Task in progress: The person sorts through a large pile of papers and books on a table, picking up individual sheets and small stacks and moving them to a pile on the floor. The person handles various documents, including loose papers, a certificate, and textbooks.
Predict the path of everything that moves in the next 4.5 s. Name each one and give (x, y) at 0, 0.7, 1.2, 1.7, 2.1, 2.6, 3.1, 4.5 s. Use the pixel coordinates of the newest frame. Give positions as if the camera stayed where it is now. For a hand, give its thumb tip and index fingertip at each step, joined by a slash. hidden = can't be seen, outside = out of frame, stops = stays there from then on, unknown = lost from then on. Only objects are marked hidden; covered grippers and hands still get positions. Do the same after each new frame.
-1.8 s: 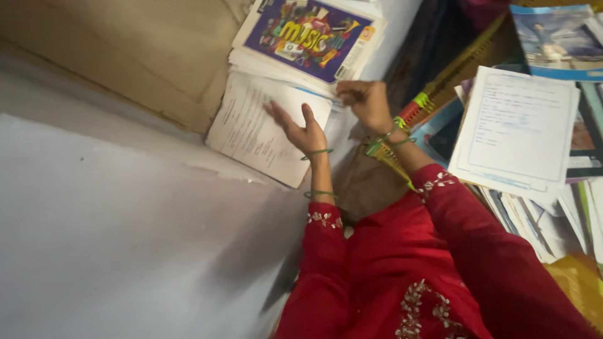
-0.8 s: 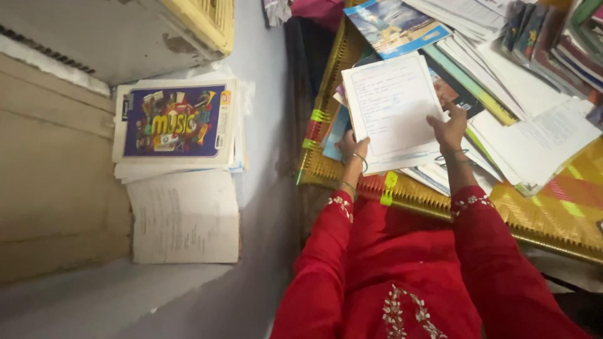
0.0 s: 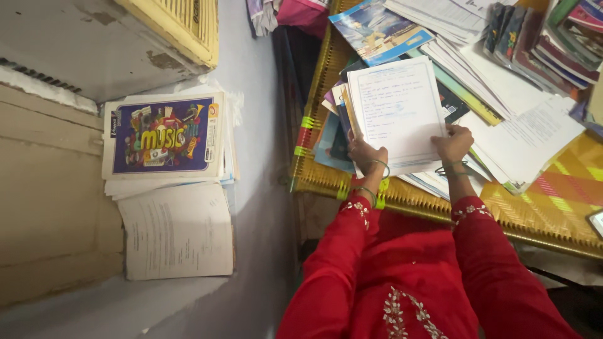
handwritten sheet with blue border: (399, 115) (419, 85) (333, 50) (170, 120) (168, 131) (159, 131) stops
left hand: (380, 148)/(358, 132) (374, 130)/(369, 123) (300, 112)/(294, 104) (200, 173)/(190, 168) (198, 153)/(174, 174) (194, 151)/(161, 178) (284, 121)/(267, 112) (365, 137)/(351, 126)
right hand: (433, 137)/(446, 126) (427, 125)/(436, 119) (371, 92)/(374, 71) (234, 128)/(234, 114) (217, 129)/(215, 104) (211, 119)/(224, 101) (303, 93)/(304, 78) (429, 130)/(438, 121)

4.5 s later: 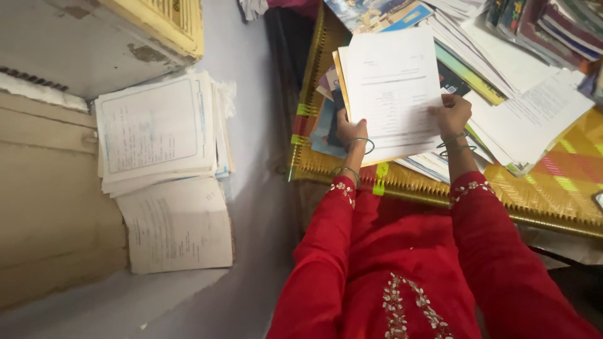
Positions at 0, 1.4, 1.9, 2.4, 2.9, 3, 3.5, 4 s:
printed papers with yellow backing sheet: (391, 94) (160, 139) (154, 125) stops
Concise Physics textbook: hidden (377, 102) (377, 102) (377, 102) (377, 102) (377, 102) (378, 108) (366, 91)
left hand: (363, 121)/(348, 109) (168, 180)/(152, 187) (175, 147)/(165, 173) (176, 134)/(182, 105) (327, 91)/(333, 83) (344, 99)/(343, 95) (351, 133)/(355, 141) (338, 118)/(337, 124)
right hand: (431, 110)/(440, 100) (217, 105)/(216, 90) (205, 131)/(207, 101) (261, 86)/(261, 60) (405, 71)/(410, 50) (418, 81)/(423, 63) (416, 119)/(422, 115) (406, 107)/(409, 99)

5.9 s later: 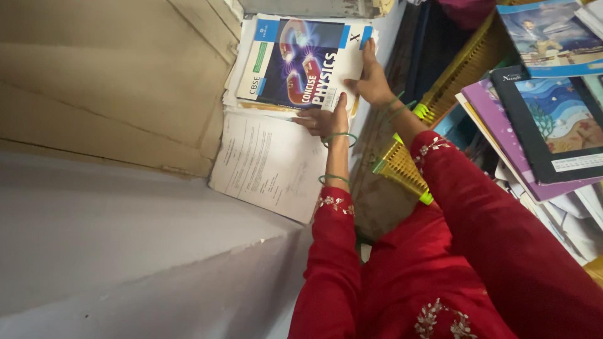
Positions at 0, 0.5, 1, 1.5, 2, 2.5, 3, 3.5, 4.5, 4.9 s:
Concise Physics textbook: (303, 64) (322, 67) (322, 67) (322, 67) (322, 67) (322, 67) (322, 67) (322, 67) hidden hidden
black notebook with seascape cover: (558, 118) (558, 118) (558, 118) (549, 128) (540, 129) (555, 104) (466, 67) (338, 85) (306, 59) (318, 67)
left hand: (344, 94)/(297, 115) (420, 71)/(408, 53) (552, 115)/(549, 108) (542, 163)/(519, 150) (523, 163)/(508, 152) (540, 138)/(530, 129) (442, 140)/(427, 134) (346, 137)/(342, 136) (348, 86)/(307, 100) (424, 83)/(398, 68)
right hand: (346, 80)/(371, 39) (444, 73)/(472, 40) outside (591, 163)/outside (573, 174)/(594, 175) (588, 141)/(572, 155) (532, 88)/(533, 82) (419, 68)/(417, 60) (369, 81)/(375, 70) (494, 67)/(485, 53)

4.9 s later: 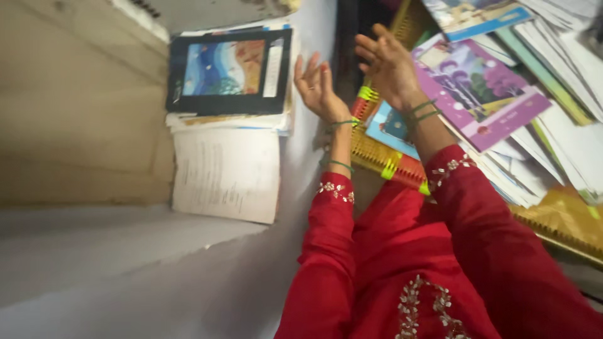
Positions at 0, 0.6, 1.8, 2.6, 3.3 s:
purple notebook with tree cover: (476, 89) (453, 94) (450, 87) (282, 62) (250, 69)
left hand: (326, 67)/(301, 58) (446, 119)/(430, 109) (423, 113)/(418, 108) (277, 123)/(274, 118) (255, 98)/(227, 114)
right hand: (385, 39)/(377, 28) (509, 91)/(528, 76) (499, 112)/(509, 109) (345, 55)/(343, 46) (299, 90)/(320, 63)

